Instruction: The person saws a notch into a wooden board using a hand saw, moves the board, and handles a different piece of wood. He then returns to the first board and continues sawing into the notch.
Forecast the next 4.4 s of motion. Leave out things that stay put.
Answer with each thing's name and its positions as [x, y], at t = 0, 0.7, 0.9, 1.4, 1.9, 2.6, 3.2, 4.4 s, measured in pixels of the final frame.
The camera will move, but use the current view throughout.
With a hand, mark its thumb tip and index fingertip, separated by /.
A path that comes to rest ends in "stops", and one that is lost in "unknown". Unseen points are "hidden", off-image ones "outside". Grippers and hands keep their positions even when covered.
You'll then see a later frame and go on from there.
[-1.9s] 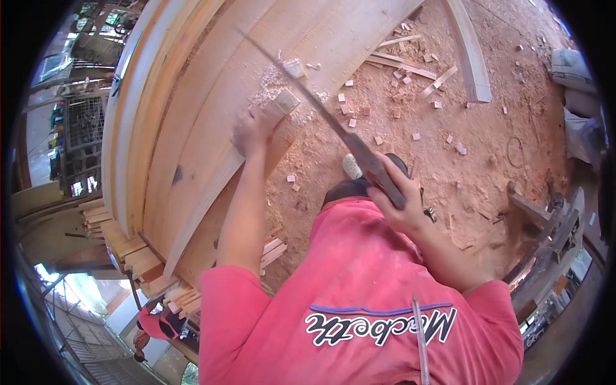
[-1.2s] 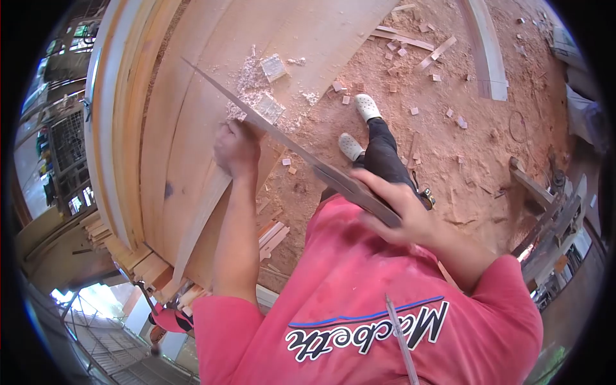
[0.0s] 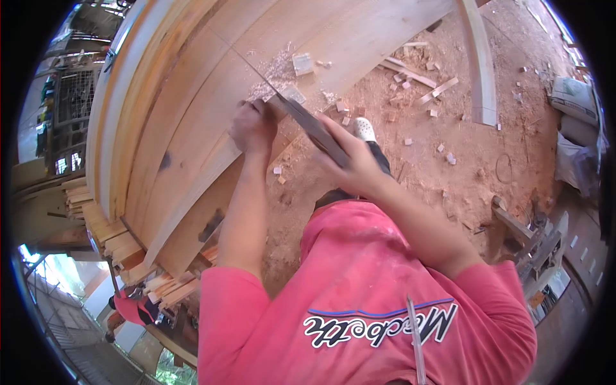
hand saw with wooden handle: [282, 99] [443, 177] [446, 122] outside outside outside outside outside
long narrow wooden board: [207, 175] [213, 163] [213, 163] [213, 163] [209, 162] [261, 158] [136, 79] [231, 168]
small square wood offcut: [303, 64] [292, 94] hidden hidden hidden hidden hidden hidden
left hand: [256, 103]/[258, 114] [292, 103]/[286, 107] [372, 134]/[361, 137] [334, 148]/[329, 145] [299, 161]/[299, 162] [189, 249]/[188, 225] [65, 233]/[76, 207] [260, 150]/[234, 135]
right hand: [321, 156]/[321, 117] [456, 256]/[466, 235] [455, 213]/[463, 190] [431, 22]/[414, 26] [291, 98]/[292, 96] [463, 80]/[462, 60] [385, 49]/[376, 45] [392, 17]/[405, 21]

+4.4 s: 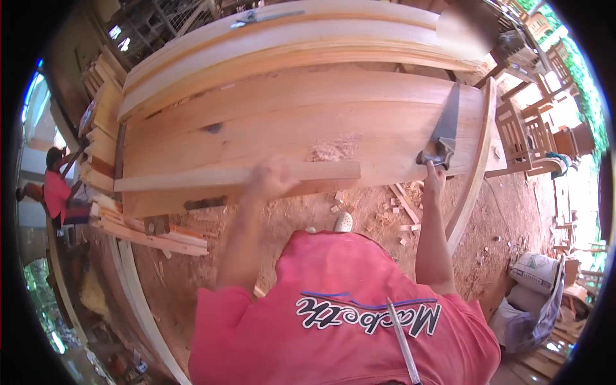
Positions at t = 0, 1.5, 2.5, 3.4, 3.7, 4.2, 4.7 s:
hand saw with wooden handle: [444, 132] [357, 210] [345, 230] [353, 255] [341, 185] [349, 254] [345, 225]
long narrow wooden board: [236, 177] [214, 164] [212, 146] [217, 149] [215, 149] [220, 148] [220, 146]
left hand: [296, 183]/[284, 159] [326, 159]/[314, 145] [330, 148]/[309, 146] [321, 141]/[309, 142] [307, 143]/[302, 143] stops
right hand: [428, 160]/[432, 166] [365, 278]/[381, 257] [343, 287]/[362, 266] [350, 322]/[367, 302] [342, 225]/[358, 205] [349, 320]/[363, 300] [347, 285]/[362, 266]

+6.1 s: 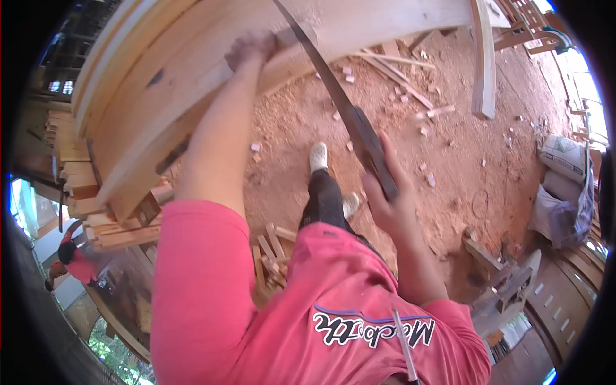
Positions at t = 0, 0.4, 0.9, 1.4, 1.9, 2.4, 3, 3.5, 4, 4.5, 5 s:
hand saw with wooden handle: [337, 94] [312, 46] [353, 116] [375, 158] [356, 126] [319, 62] [320, 62] [314, 42] [347, 108] [377, 114] [333, 58]
long narrow wooden board: [178, 108] [178, 103] [179, 106] [183, 105] [182, 105] [180, 104] [179, 105] [184, 103] [187, 100] stops
right hand: [369, 176]/[382, 136] [327, 87]/[337, 55] [380, 180]/[389, 139] [401, 243]/[415, 206] [383, 202]/[395, 166] [340, 108]/[350, 75] [336, 100]/[348, 67] [329, 81]/[335, 53] [376, 174]/[385, 137] [397, 180]/[396, 158] [346, 124]/[358, 95]

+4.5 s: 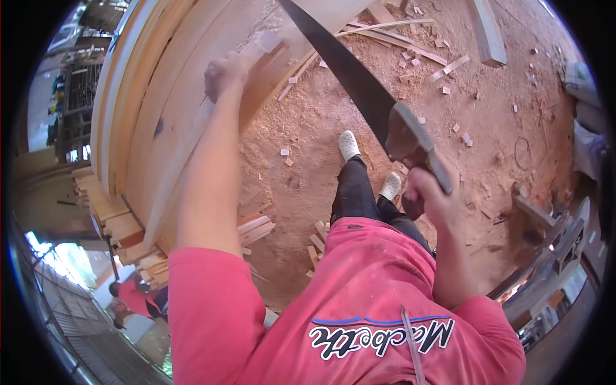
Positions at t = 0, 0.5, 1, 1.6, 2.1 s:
hand saw with wooden handle: [371, 98] [293, 60] [294, 77] [259, 35] [261, 40]
right hand: [412, 166]/[406, 140] [333, 125]/[337, 87] [353, 142]/[345, 100] [296, 81]/[294, 56] [303, 93]/[297, 60]

